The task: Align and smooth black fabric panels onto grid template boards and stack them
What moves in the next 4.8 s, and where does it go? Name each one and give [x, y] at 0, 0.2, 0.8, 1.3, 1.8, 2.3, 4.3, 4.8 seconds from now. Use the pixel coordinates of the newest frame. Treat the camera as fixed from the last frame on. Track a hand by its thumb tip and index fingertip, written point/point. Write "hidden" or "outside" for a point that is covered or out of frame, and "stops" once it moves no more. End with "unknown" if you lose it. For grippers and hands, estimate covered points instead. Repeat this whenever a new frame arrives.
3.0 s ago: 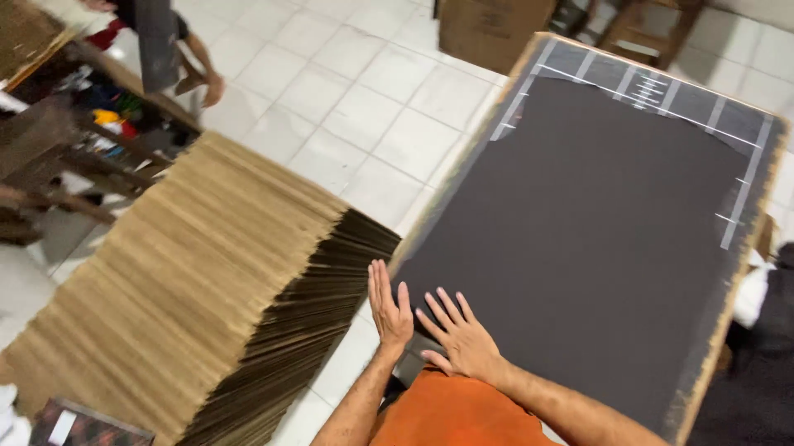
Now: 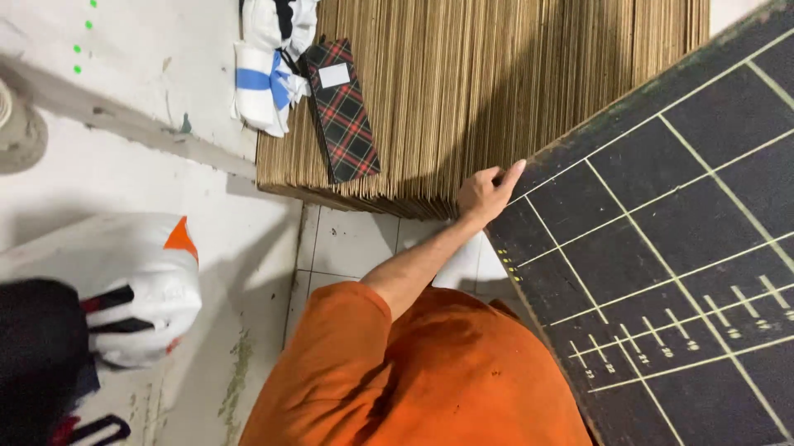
black grid template board with yellowish lines: [682, 273] [697, 308] outside outside outside outside outside outside
left hand: [520, 168]/[507, 189] [543, 200]/[518, 219] [670, 291]/[644, 290] [692, 317]/[695, 300] [688, 322]/[696, 304] [706, 337]/[718, 323] outside [615, 355]/[630, 370]

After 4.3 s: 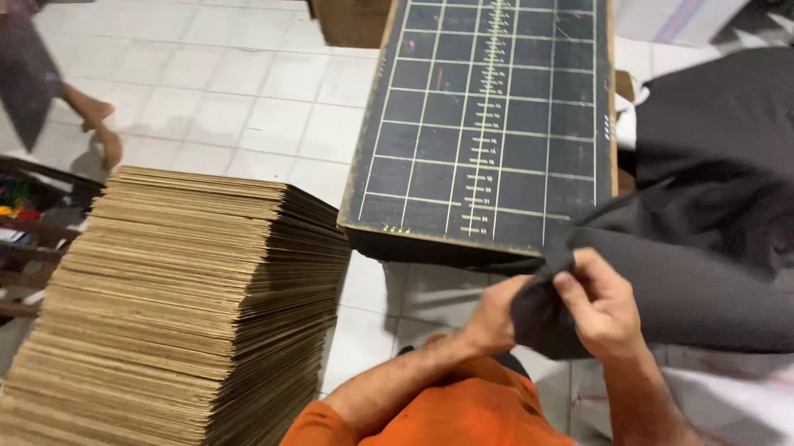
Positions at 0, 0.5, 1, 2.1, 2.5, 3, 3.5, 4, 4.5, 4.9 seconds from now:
black fabric panel: [670, 266] [544, 295] [510, 194] [499, 59] outside [492, 37] [487, 75] [486, 89] [486, 98] [485, 110]
left hand: [537, 321]/[545, 277] [352, 267]/[362, 258] [262, 21]/[268, 17] [384, 87]/[395, 90] outside [378, 80]/[383, 66] [358, 167]/[361, 150] [346, 201]/[348, 174] [343, 217]/[348, 194] [340, 226]/[341, 201]

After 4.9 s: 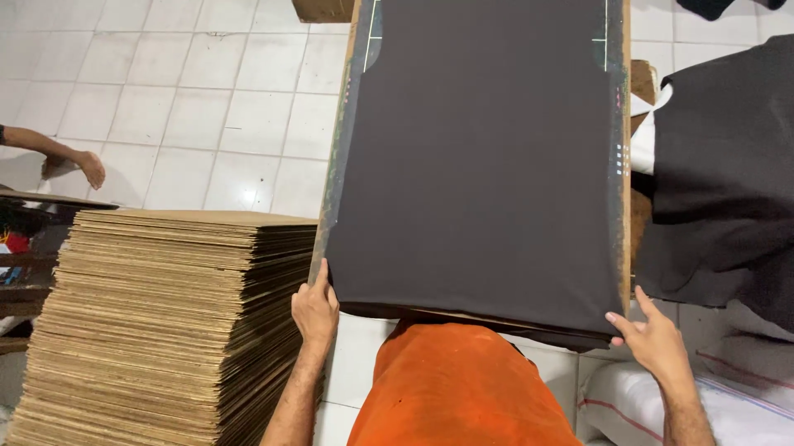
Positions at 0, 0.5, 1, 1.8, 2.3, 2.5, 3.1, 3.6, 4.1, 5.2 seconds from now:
black fabric panel: [481, 149] [478, 161] [477, 170] [476, 175] [476, 175] [477, 175] [471, 172] [479, 167] [480, 165] [484, 154]
left hand: [325, 287]/[323, 261] [321, 303]/[307, 282] [324, 313]/[309, 293] [327, 315]/[307, 295] [328, 312]/[305, 292] [328, 310]/[305, 293] [296, 292]/[284, 280] [443, 249]/[422, 216] [446, 253]/[425, 219] [489, 284]/[489, 241]
right hand: [610, 314]/[639, 287] [607, 349]/[631, 315] [599, 358]/[620, 339] [595, 355]/[599, 343] [589, 348]/[601, 345] [588, 348]/[599, 349] [655, 323]/[668, 300] [527, 247]/[553, 218] [527, 257]/[554, 227] [554, 170]/[574, 138]

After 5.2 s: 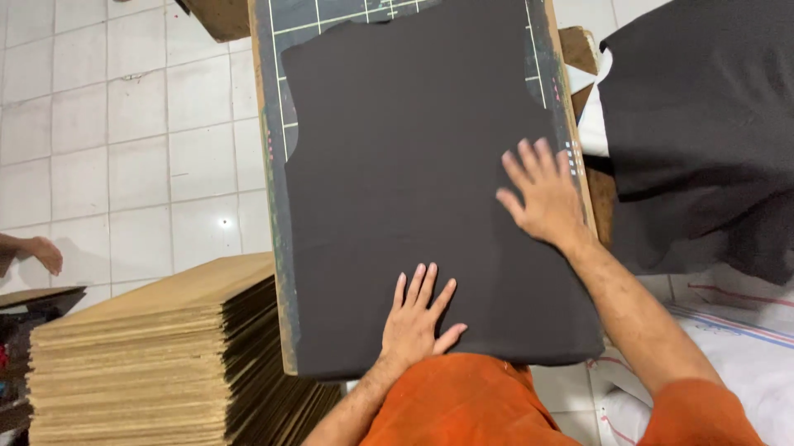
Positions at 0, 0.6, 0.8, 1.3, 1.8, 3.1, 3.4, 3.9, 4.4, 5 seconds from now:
black fabric panel: [428, 186] [435, 185] [441, 179] [434, 180] [425, 199] [504, 61] stops
black grid template board with blue mark: hidden hidden hidden hidden hidden hidden hidden hidden [145, 278] outside
left hand: [465, 327]/[454, 281] [467, 311]/[452, 269] [467, 306]/[452, 266] [466, 312]/[452, 269] [457, 321]/[448, 282] outside outside outside outside outside
right hand: [505, 185]/[518, 147] [516, 1]/outside outside [468, 68]/[497, 31] [504, 247]/[549, 212] [200, 361]/[189, 347] [177, 312]/[180, 304] [159, 303]/[169, 287] [198, 259]/[201, 248] [87, 338]/[112, 344]

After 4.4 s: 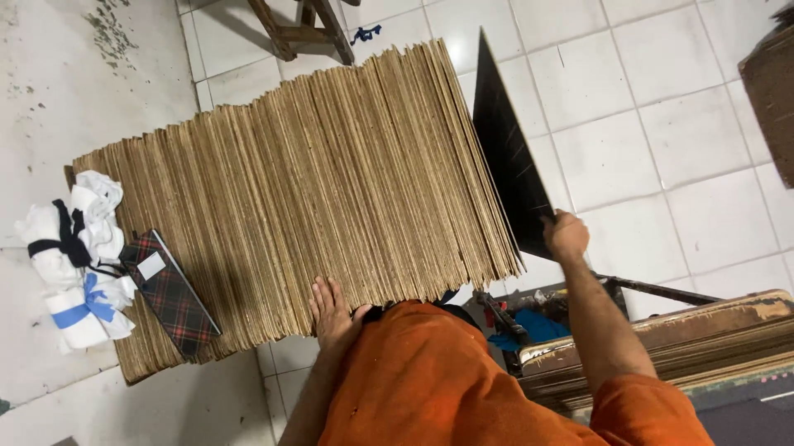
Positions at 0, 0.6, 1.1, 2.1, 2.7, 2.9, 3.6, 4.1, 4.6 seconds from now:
black grid template board with blue mark: [509, 155] [640, 218] [583, 319] outside outside outside outside outside outside
left hand: [371, 305]/[331, 278] [355, 308]/[361, 289] [307, 262]/[314, 266] [524, 395]/[518, 359] [513, 392]/[512, 364] [543, 395]/[524, 363] [552, 403]/[547, 366] outside outside
right hand: [544, 218]/[553, 214] [629, 385]/[633, 425] outside outside outside outside outside outside outside

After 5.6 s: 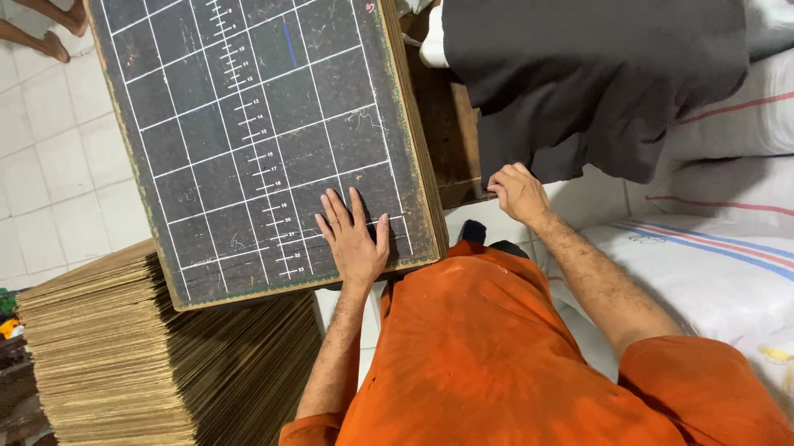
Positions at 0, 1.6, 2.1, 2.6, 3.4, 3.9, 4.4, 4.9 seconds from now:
black fabric panel: [589, 81] [316, 23] [214, 198] outside outside outside [234, 71] [230, 110]
left hand: [386, 216]/[352, 188] outside outside outside outside [137, 109]/[131, 84] [173, 230]/[170, 215] [179, 270]/[177, 253]

